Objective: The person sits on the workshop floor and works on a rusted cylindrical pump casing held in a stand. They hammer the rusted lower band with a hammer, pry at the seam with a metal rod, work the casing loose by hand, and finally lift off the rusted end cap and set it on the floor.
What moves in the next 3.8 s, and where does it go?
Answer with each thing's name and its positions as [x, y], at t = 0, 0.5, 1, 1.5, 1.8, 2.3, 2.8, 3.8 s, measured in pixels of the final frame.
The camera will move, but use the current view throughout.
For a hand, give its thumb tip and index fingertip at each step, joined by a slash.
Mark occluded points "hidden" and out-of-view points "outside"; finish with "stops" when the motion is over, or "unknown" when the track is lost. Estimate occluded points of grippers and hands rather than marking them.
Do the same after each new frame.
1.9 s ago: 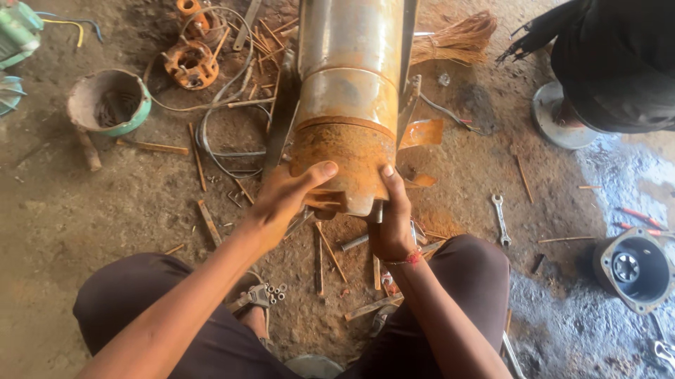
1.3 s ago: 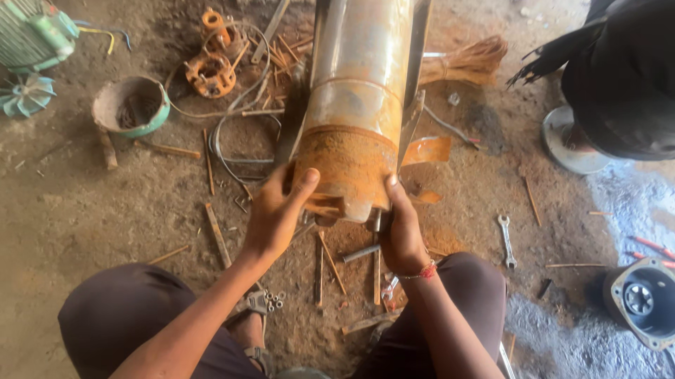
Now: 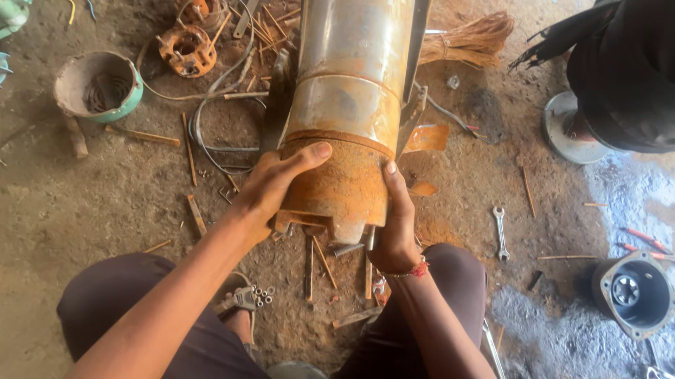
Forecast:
rusty steel cylindrical pump casing: [348, 111] [349, 111] [360, 110] [366, 125] [362, 119] [349, 125] [327, 160] [344, 113]
left hand: [324, 156]/[319, 159] [320, 171]/[317, 157] [323, 186]/[321, 164] [319, 220]/[292, 189] [315, 172]/[313, 169] [318, 186]/[312, 169] [298, 172]/[305, 174] [303, 218]/[266, 189]
right hand: [394, 165]/[361, 151] [395, 182]/[362, 171] [401, 211]/[366, 199] [397, 212]/[363, 200] [399, 218]/[364, 204] [391, 226]/[354, 206] [392, 225]/[383, 226] [382, 216]/[379, 219]

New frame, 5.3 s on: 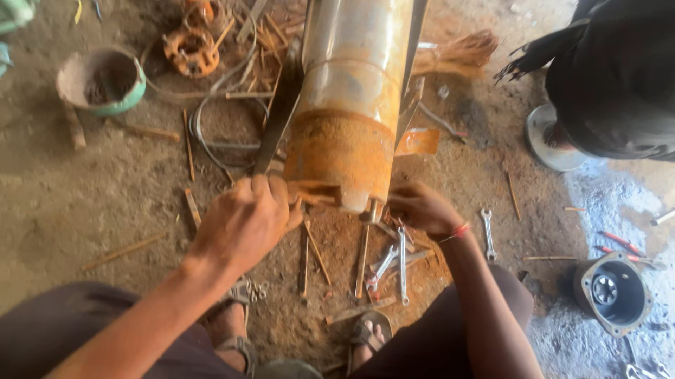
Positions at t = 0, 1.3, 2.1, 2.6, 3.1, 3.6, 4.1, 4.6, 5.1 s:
rusty steel cylindrical pump casing: [350, 95] [353, 78] [350, 73] [350, 77] [351, 76] [354, 71] [349, 79] stops
thick round steel rod: hidden hidden hidden [345, 206] [364, 201] [383, 196] [391, 187] [386, 187] [384, 191]
left hand: [297, 210]/[265, 196] [297, 204]/[267, 201] [285, 199]/[272, 194] [278, 202]/[270, 197] [294, 202]/[270, 201] [295, 204]/[266, 203] [295, 202]/[270, 202] [290, 206]/[274, 201] [296, 202]/[271, 204]
right hand: [388, 199]/[394, 213] [390, 183]/[390, 196] [371, 188]/[361, 189] [365, 210]/[357, 205] [375, 185]/[369, 192] [388, 185]/[384, 195] [399, 180]/[396, 190] [389, 185]/[383, 196] [394, 185]/[390, 199]

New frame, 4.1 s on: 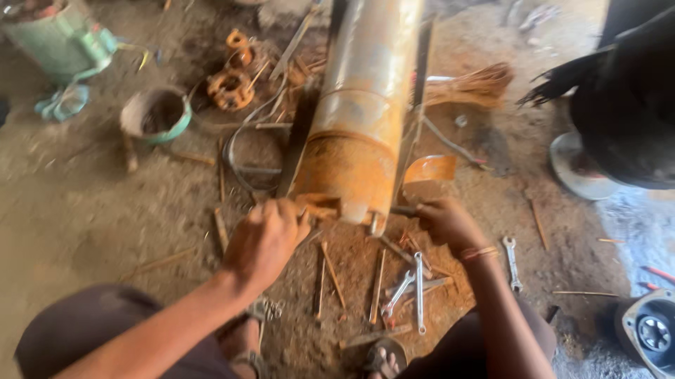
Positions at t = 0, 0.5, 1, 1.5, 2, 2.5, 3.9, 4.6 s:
rusty steel cylindrical pump casing: [361, 108] [363, 102] [362, 105] [361, 105] [358, 121] [355, 123] [359, 105] [359, 108]
thick round steel rod: [406, 211] [400, 209] [398, 214] [397, 218] [403, 225] [403, 211] [415, 190] [436, 208]
left hand: [308, 219]/[285, 217] [303, 222]/[289, 217] [309, 218]/[286, 219] [306, 224]/[283, 222] [321, 259]/[308, 260] [375, 226]/[378, 250] [378, 228]/[368, 252] [376, 229]/[366, 253]
right hand: [413, 204]/[411, 214] [403, 208]/[397, 218] [408, 208]/[404, 222] [402, 216]/[394, 222] [413, 216]/[418, 226] [413, 238]/[403, 231] [391, 187]/[394, 201] [385, 191]/[389, 203]

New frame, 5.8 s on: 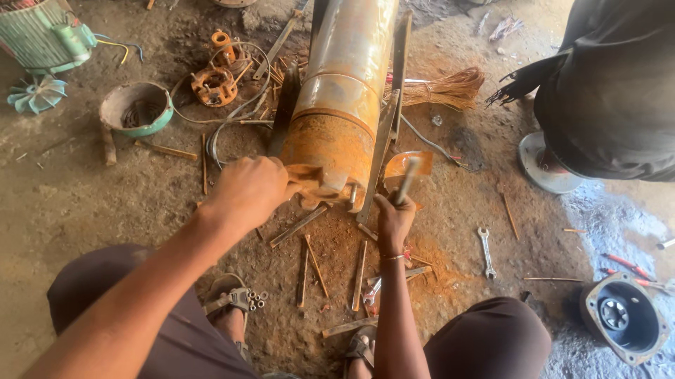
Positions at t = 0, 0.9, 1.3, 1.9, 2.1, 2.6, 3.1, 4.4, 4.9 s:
thick round steel rod: [405, 183] [389, 192] [381, 196] [422, 165] [481, 108] [382, 117] [380, 132] [480, 119] [415, 132]
left hand: [300, 190]/[268, 183] [294, 185]/[270, 189] [296, 194]/[269, 192] [291, 195]/[268, 196] [305, 222]/[281, 238] [327, 204]/[328, 206] [331, 210]/[327, 219] [329, 212]/[327, 221] [326, 213]/[325, 224]
right hand: [371, 199]/[377, 211] [381, 203]/[380, 204] [393, 197]/[384, 196] [447, 165]/[436, 176] [473, 135]/[465, 144] [408, 128]/[425, 140] [430, 143]/[433, 146] [467, 131]/[469, 150] [444, 159]/[450, 160]

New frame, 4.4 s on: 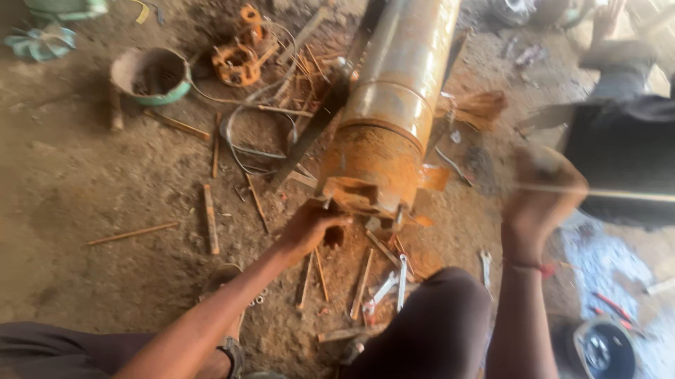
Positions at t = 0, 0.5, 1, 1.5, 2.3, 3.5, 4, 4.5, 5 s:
thick round steel rod: [538, 158] [463, 157] [546, 194] [423, 235] [381, 293] stops
left hand: [349, 219]/[346, 228] [346, 221]/[344, 231] [346, 226]/[345, 237] [306, 164]/[308, 180] [368, 154]/[362, 164] [359, 162]/[355, 174] [361, 166]/[359, 167] [357, 168]/[358, 179] [353, 169]/[357, 177]
right hand: [507, 161]/[505, 181] [476, 185]/[483, 188] [489, 187]/[483, 201] [409, 244]/[426, 261] [414, 163]/[385, 157] [410, 171]/[385, 171] [412, 175]/[384, 167] [410, 176]/[382, 168] [413, 171]/[382, 167]

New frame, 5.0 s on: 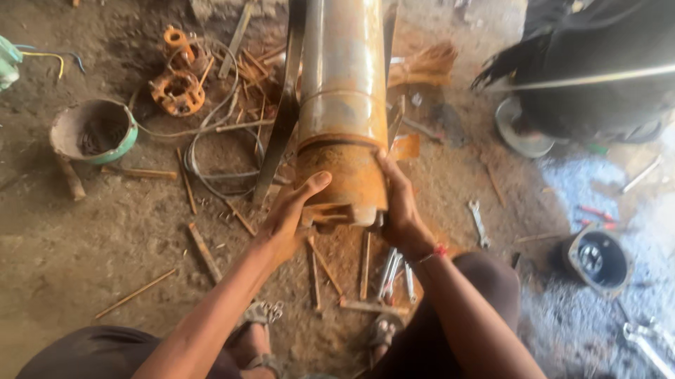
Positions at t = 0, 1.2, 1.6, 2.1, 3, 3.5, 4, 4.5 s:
rusty steel cylindrical pump casing: [342, 105] [348, 73] [346, 64] [351, 86] [340, 89] [340, 98] stops
left hand: [322, 178]/[330, 178] [320, 175]/[332, 165] [324, 148]/[323, 142] [321, 126]/[310, 147] [285, 136]/[291, 146] [283, 144]/[290, 146] [277, 148]/[288, 147] [282, 145]/[290, 146]
right hand: [381, 160]/[352, 161] [388, 155]/[356, 159] [392, 158]/[368, 171] [403, 150]/[397, 142] [390, 142]/[385, 144] stops

